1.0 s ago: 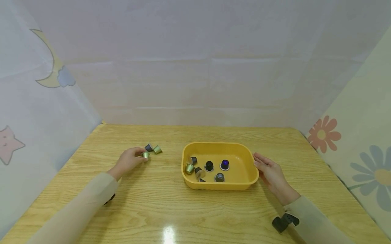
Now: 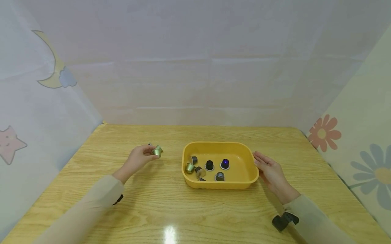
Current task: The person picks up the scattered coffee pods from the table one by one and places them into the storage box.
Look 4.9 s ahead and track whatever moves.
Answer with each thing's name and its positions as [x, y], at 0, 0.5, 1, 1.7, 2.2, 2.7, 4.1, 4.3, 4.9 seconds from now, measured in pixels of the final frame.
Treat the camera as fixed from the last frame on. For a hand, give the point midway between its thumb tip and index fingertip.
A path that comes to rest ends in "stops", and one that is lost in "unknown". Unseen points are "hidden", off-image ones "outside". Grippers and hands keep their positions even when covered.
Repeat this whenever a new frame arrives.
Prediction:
green coffee pod: [156, 152] [163, 150] [172, 149] [185, 149] [194, 149] [198, 151] [217, 162] [222, 164] [232, 167]
left hand: [161, 152] [168, 151] [176, 150] [190, 151] [198, 150] [202, 152] [223, 164] [227, 167] [238, 169]

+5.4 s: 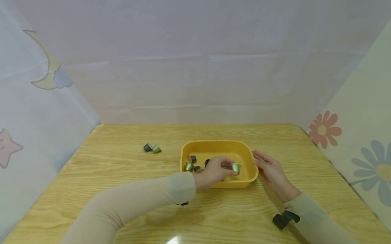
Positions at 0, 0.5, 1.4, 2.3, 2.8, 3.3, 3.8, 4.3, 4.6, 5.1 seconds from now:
green coffee pod: [235, 168] [243, 178] stops
left hand: [242, 170] [243, 169] [207, 151] [182, 146] [173, 143] [162, 142] [156, 141] [153, 141] stops

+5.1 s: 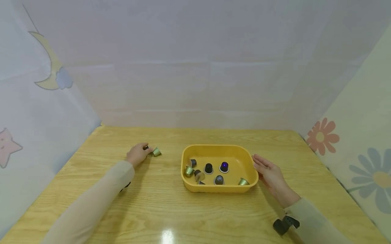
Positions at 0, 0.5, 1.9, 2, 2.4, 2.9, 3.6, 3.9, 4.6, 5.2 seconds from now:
dark gray coffee pod: [145, 148] [143, 145] [161, 150] [163, 151] [169, 151] [178, 150] [191, 149] [196, 150] [201, 149] [207, 159]
left hand: [153, 146] [151, 144] [169, 149] [170, 149] [177, 150] [186, 149] [199, 148] [204, 149] [209, 149] [194, 146]

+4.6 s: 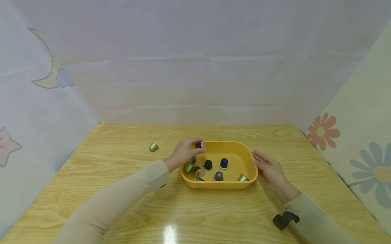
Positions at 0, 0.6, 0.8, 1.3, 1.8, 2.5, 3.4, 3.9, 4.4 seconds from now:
dark gray coffee pod: [200, 146] [206, 156] stops
green coffee pod: [153, 147] [153, 147] [153, 147] [153, 147] [153, 147] [154, 146] [156, 147] [160, 147] [169, 146]
left hand: [208, 145] [193, 142] [183, 143] [167, 146] [161, 145] [158, 146] [159, 148] [163, 148] [173, 146]

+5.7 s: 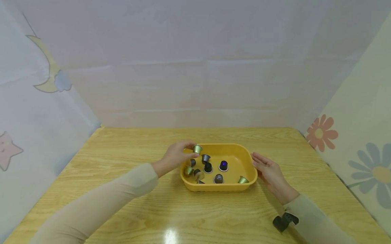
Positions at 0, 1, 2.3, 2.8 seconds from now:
green coffee pod: [197, 149] [210, 152] [231, 160] [237, 172]
left hand: [202, 151] [214, 153] [235, 161] [235, 157]

